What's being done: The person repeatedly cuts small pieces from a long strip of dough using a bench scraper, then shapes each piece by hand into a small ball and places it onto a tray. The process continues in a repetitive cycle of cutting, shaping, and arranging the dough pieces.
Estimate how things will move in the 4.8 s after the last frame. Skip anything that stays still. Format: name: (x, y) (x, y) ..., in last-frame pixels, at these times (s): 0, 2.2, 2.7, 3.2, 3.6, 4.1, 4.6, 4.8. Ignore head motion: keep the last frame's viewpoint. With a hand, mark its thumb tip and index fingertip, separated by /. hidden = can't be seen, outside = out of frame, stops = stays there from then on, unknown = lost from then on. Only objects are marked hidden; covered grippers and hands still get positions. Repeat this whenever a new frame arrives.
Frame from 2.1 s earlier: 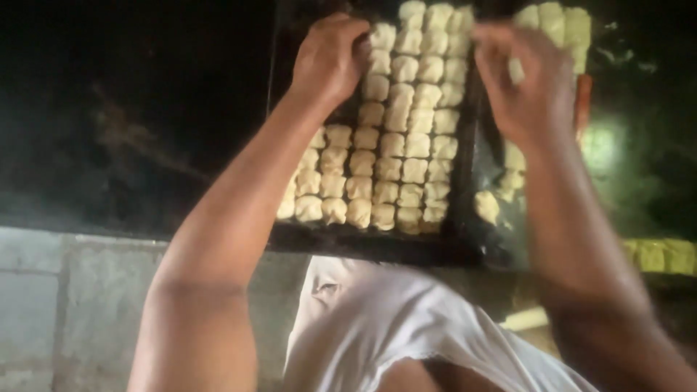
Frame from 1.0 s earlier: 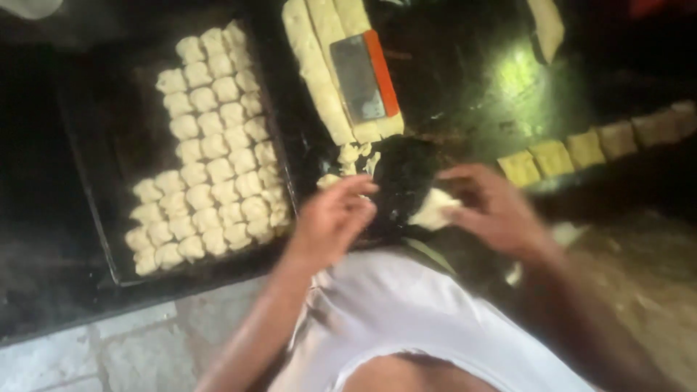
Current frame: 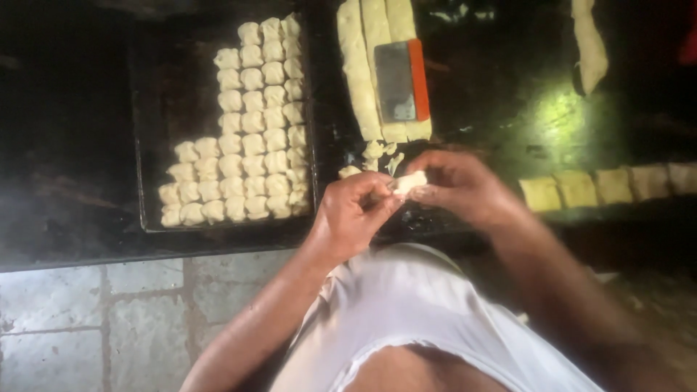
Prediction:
small dough piece: (408, 184) hidden (234, 29) (234, 29) (234, 29) (234, 29) hidden hidden
small dough piece: (540, 193) hidden (549, 194) (437, 199) (405, 197) (405, 188) (406, 191) (389, 183)
left hand: (398, 198)/(393, 196) (216, 213)/(211, 197) (340, 179)/(344, 161) (436, 208)/(439, 188) (407, 191)/(405, 179) (401, 203)/(384, 165) (408, 214)/(385, 156) (393, 200)/(396, 184)
right hand: (414, 190)/(407, 172) outside (562, 183)/(560, 166) (450, 201)/(453, 186) (422, 212)/(423, 198) (422, 187)/(413, 173) (406, 188)/(406, 177) (396, 204)/(399, 181)

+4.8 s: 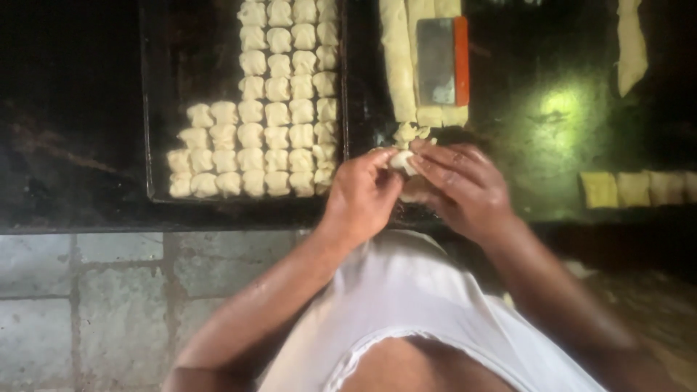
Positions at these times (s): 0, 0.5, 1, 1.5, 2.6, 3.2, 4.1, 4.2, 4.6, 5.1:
small dough piece: (404, 164) (401, 164) (370, 144) (409, 140) (436, 177) (331, 118) (251, 100) (243, 98) (208, 90) (208, 90)
small dough piece: (599, 189) (599, 189) (599, 189) (599, 189) (599, 189) (599, 189) (599, 189) (602, 187) (612, 179) (451, 176)
left hand: (405, 182)/(409, 167) (403, 168)/(408, 150) (372, 154)/(365, 125) (404, 159)/(400, 124) (350, 142)/(344, 99) (217, 132)/(205, 106) (240, 97)/(248, 79) (222, 89)/(228, 76) (326, 109)/(332, 85) (425, 182)/(433, 170)
right hand: (409, 186)/(416, 162) (413, 190)/(419, 184) (408, 155)/(406, 144) (424, 181)/(420, 165) (440, 165)/(439, 155) (313, 123)/(317, 100) (499, 164)/(500, 153) (533, 180)/(536, 167) (593, 194)/(599, 182) (458, 188)/(455, 167)

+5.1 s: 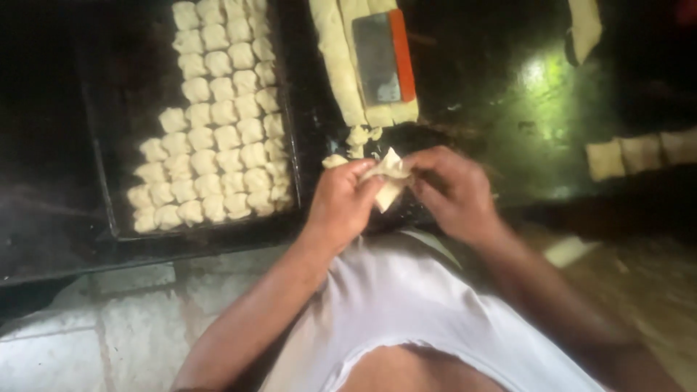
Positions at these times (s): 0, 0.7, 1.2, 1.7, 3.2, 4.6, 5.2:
small dough piece: (388, 177) (352, 184) (344, 180) (347, 176) (348, 177) (148, 133) (186, 121)
left hand: (379, 181)/(389, 166) (356, 174)/(359, 160) (345, 163)/(361, 157) (366, 182)/(356, 172) (358, 185)/(365, 174) (149, 146)/(134, 127) (171, 121)/(187, 114)
right hand: (413, 182)/(406, 162) (379, 173)/(376, 151) (362, 205)/(363, 179) (368, 161)/(369, 147) (358, 156)/(349, 153) (192, 134)/(166, 113) (429, 137)/(426, 128)

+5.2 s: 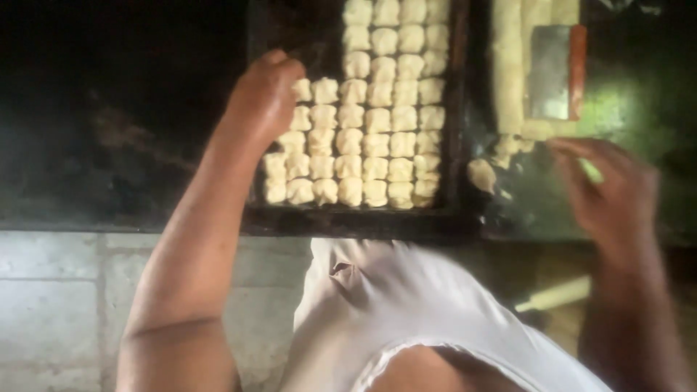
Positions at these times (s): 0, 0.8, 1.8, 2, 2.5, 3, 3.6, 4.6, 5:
small dough piece: (301, 89) (284, 106) stops
small dough piece: hidden outside (560, 221) (542, 220) (536, 209) (529, 193) (500, 207) (236, 148) (251, 154)
left hand: (282, 86)/(297, 82) (396, 119)/(400, 81) (502, 197)/(519, 194) (504, 198)/(500, 186) (498, 212)/(490, 179) (505, 195)/(506, 167) (436, 182)/(436, 129) (229, 206)/(209, 186) (259, 188)/(242, 171)
right hand: (558, 156)/(556, 146) outside (516, 237)/(542, 206) (508, 219)/(514, 216) (507, 200)/(512, 181) (504, 210)/(513, 209) (492, 191)/(498, 182) (286, 138)/(267, 116) (287, 135)/(278, 118)

